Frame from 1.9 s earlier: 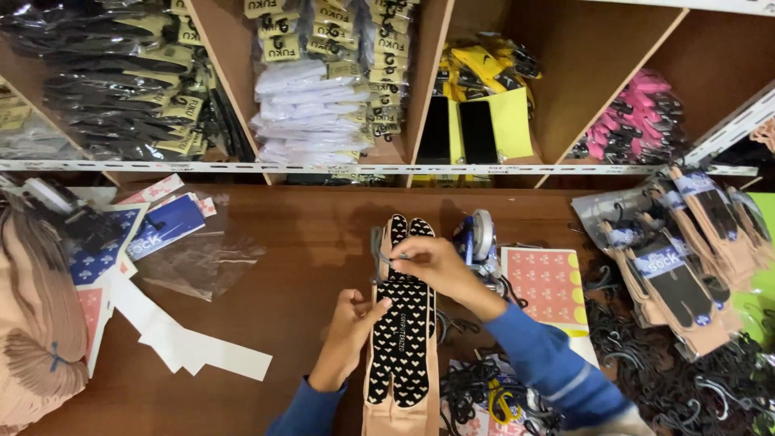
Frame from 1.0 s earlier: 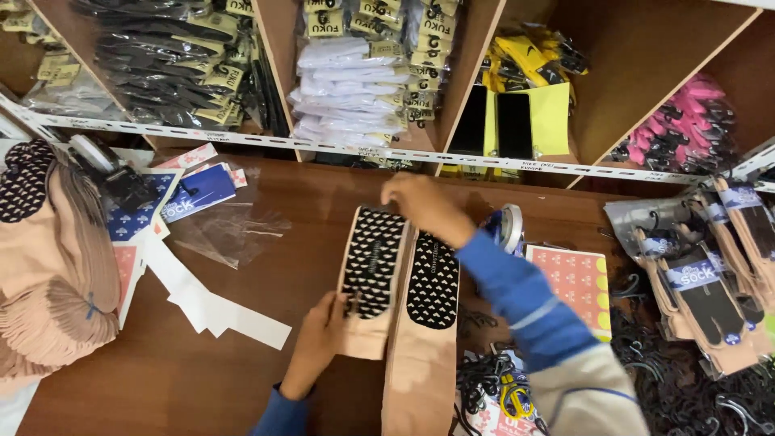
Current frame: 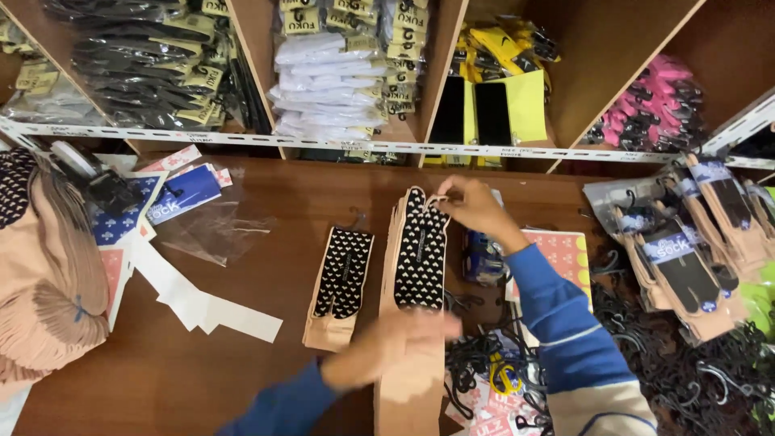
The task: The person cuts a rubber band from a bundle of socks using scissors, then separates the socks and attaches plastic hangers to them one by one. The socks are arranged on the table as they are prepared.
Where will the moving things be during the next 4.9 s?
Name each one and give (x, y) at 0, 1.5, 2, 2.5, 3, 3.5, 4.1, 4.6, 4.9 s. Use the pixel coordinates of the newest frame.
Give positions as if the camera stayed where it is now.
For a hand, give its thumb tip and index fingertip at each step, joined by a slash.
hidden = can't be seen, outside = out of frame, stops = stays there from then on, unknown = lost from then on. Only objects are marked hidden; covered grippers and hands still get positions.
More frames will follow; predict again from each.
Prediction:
beige sock pair with black heart-patterned sole: (414, 297) (410, 350) (409, 352) (337, 284) stops
beige sock pair with black heart-patterned sole: hidden hidden hidden (409, 310) (409, 310) (412, 316) (407, 368) (408, 364) (407, 359)
small black plastic hanger: hidden (391, 270) (413, 287) (349, 213) (353, 221) stops
small black plastic hanger: hidden hidden hidden hidden hidden hidden (456, 320) (386, 267) (383, 292)
left hand: (420, 327)/(454, 331) (400, 312)/(380, 308) (406, 325)/(380, 307) (316, 302)/(316, 312) (384, 298)/(403, 292) (387, 259)/(424, 295) (415, 310)/(409, 313) (404, 322)/(382, 320) (402, 325)/(376, 318)
right hand: (437, 205)/(437, 201) (399, 276)/(391, 270) (421, 280)/(417, 290) (358, 212)/(348, 227) (428, 212)/(421, 202) (439, 336)/(443, 331) (475, 315)/(447, 315) (404, 279)/(401, 273) (404, 287)/(395, 293)

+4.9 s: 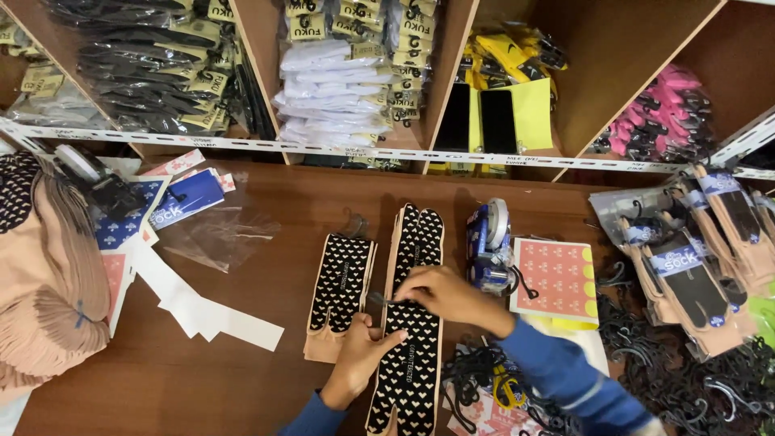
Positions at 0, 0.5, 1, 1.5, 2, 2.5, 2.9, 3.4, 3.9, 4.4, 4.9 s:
beige sock pair with black heart-patterned sole: (408, 367) (378, 314) (339, 284) (339, 284) (339, 284) (339, 284) (339, 284) (339, 284) (339, 284) hidden hidden
beige sock pair with black heart-patterned sole: hidden (415, 319) (415, 319) (420, 306) (411, 375) (413, 380) (416, 374) (412, 368) (373, 302) (343, 271) (343, 271)
small black plastic hanger: (385, 299) (388, 234) (363, 218) (363, 218) (363, 218) (363, 218) (363, 218) (363, 218) hidden hidden hidden
small black plastic hanger: (524, 283) (524, 283) (524, 283) (524, 283) (524, 283) (514, 290) (472, 310) (406, 303) (388, 226) (367, 208) (367, 208)
left hand: (403, 332)/(377, 324) (350, 343)/(360, 351) (317, 304)/(305, 316) (402, 274)/(441, 300) (423, 325)/(389, 315) (421, 321)/(426, 318) (406, 332)/(408, 326) (406, 337)/(376, 331) (346, 334)/(358, 324) (314, 295)/(304, 308) (386, 266)/(433, 299)
right hand: (406, 294)/(396, 301) (397, 231)/(384, 241) (404, 202)/(399, 187) (434, 218)/(441, 212) (457, 419)/(450, 416) (516, 303)/(514, 297) (492, 322)/(488, 312) (421, 293)/(412, 304) (398, 219)/(386, 233) (407, 205)/(401, 196) (442, 227)/(441, 219)

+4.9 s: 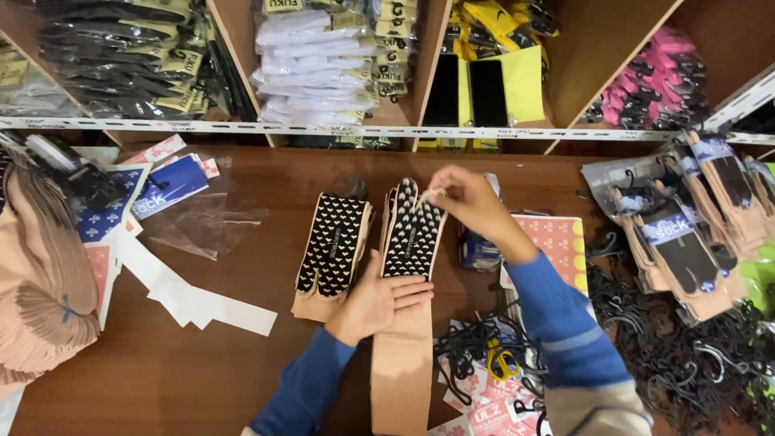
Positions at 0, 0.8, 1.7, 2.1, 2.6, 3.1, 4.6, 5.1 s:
beige sock pair with black heart-patterned sole: (406, 291) (405, 356) (405, 351) (348, 263) (325, 249) stops
beige sock pair with black heart-patterned sole: hidden hidden hidden (405, 302) (405, 302) (405, 296) (400, 361) (404, 360)
small black plastic hanger: hidden (466, 328) (410, 283) (364, 188) stops
small black plastic hanger: hidden hidden hidden hidden hidden hidden (449, 372) (408, 275)
left hand: (374, 249)/(424, 279) (407, 300)/(416, 297) (400, 324)/(373, 310) (318, 296)/(323, 301) (300, 265)/(287, 273) (366, 252)/(421, 283) (410, 301)/(415, 298) (398, 308)/(385, 310)
right hand: (429, 206)/(428, 198) (462, 360)/(470, 354) (418, 275)/(408, 284) (367, 183)/(360, 194) (411, 207)/(406, 200) (434, 239)/(433, 223) (460, 370)/(458, 378) (414, 287)/(409, 283)

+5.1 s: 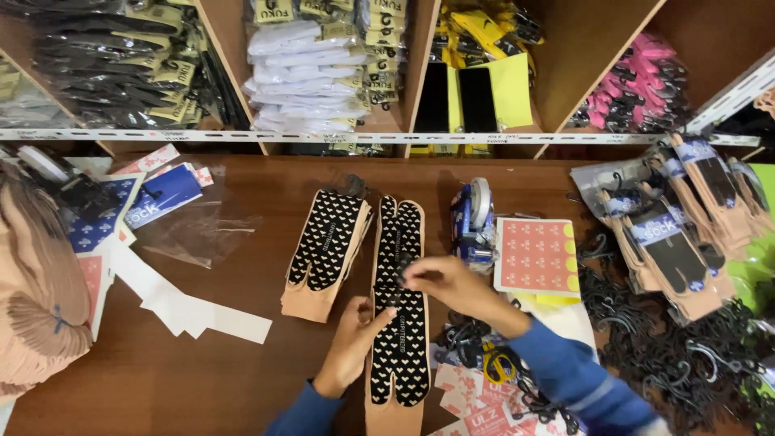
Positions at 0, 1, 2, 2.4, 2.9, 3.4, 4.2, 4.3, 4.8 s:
beige sock pair with black heart-patterned sole: (398, 360) (355, 272) (323, 255) stops
beige sock pair with black heart-patterned sole: hidden (400, 303) (398, 316) (394, 362) (397, 361) (395, 361) (396, 360) (398, 360) (399, 351)
small black plastic hanger: (401, 274) (358, 187) stops
small black plastic hanger: hidden hidden hidden hidden (487, 338) (482, 323) (494, 320) (493, 318) (498, 308)
left hand: (391, 308)/(379, 310) (319, 305)/(333, 312) (365, 256)/(410, 284) (406, 303)/(410, 299) (409, 302)/(412, 299) (407, 306)/(409, 302) (408, 305)/(413, 302) (409, 306)/(414, 302) (399, 307)/(376, 301)
right hand: (407, 286)/(402, 282) (374, 189)/(366, 198) (425, 334)/(412, 323) (458, 363)/(469, 351) (489, 358)/(487, 351) (494, 335)/(497, 331) (483, 332)/(476, 319) (484, 331)/(484, 316) (484, 322)/(480, 313)

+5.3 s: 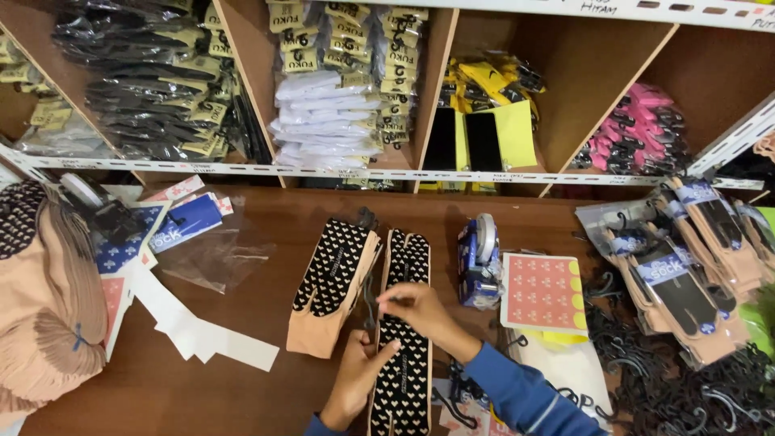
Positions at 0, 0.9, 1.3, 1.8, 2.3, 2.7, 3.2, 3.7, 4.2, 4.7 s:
beige sock pair with black heart-patterned sole: (402, 378) (333, 276) (326, 282) (326, 282) (326, 282) (326, 282) (326, 282) (326, 282) hidden hidden
beige sock pair with black heart-patterned sole: hidden (397, 323) (397, 323) (400, 342) (399, 395) (401, 394) (397, 381) (392, 330) (327, 278) (327, 278)
small black plastic hanger: (371, 305) (354, 210) (362, 215) (362, 215) (362, 215) (362, 215) (362, 215) (362, 215) hidden hidden
small black plastic hanger: hidden hidden hidden hidden (441, 359) (466, 309) (409, 319) (411, 255) (362, 212) (362, 212)
left hand: (395, 340)/(372, 344) (296, 303)/(293, 316) (366, 326)/(373, 319) (373, 289)/(417, 308) (413, 335)/(416, 330) (422, 336)/(410, 325) (401, 349)/(375, 342) (366, 371)/(371, 376) (292, 298)/(266, 290) (387, 285)/(431, 317)
right hand: (380, 305)/(378, 302) (352, 206)/(345, 213) (415, 237)/(406, 227) (422, 350)/(425, 353) (461, 365)/(439, 351) (478, 321)/(475, 313) (409, 318)/(402, 320) (410, 244)/(399, 256) (401, 214)/(397, 207) (439, 250)/(440, 246)

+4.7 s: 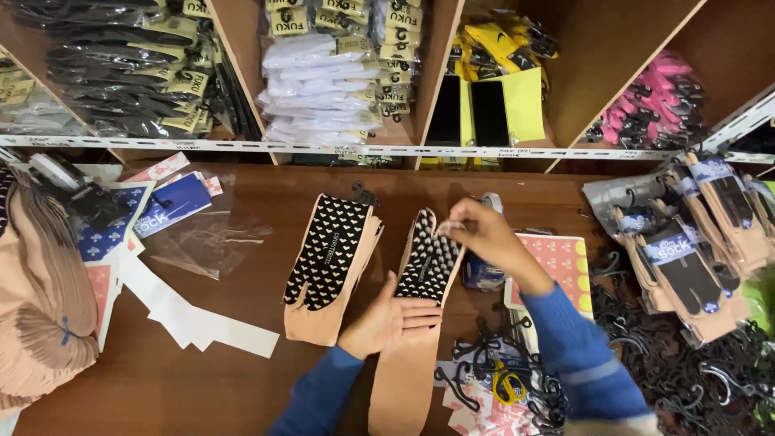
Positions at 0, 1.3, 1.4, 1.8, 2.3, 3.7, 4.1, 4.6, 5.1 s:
beige sock pair with black heart-patterned sole: (414, 315) (405, 370) (404, 370) (407, 365) (329, 267) stops
beige sock pair with black heart-patterned sole: hidden hidden hidden hidden (416, 320) (410, 375) (412, 377) (407, 370) (413, 362)
small black plastic hanger: hidden (384, 294) (382, 293) (420, 299) (357, 194) (365, 194) stops
small black plastic hanger: hidden hidden hidden hidden hidden (459, 387) (484, 352) (412, 303) (430, 293)
left hand: (391, 273)/(436, 303) (402, 324)/(381, 328) (401, 326)/(376, 329) (407, 364)/(384, 335) (293, 300)/(277, 305) (429, 324)/(432, 319) (422, 335)/(428, 326) (410, 334)/(390, 328) (403, 378)/(393, 371)
right hand: (446, 236)/(447, 232) (396, 289)/(394, 281) (399, 295)/(391, 294) (427, 291)/(419, 302) (357, 188)/(349, 194) (475, 376)/(461, 383) (473, 335)/(468, 337) (409, 304)/(404, 305) (435, 287)/(427, 296)

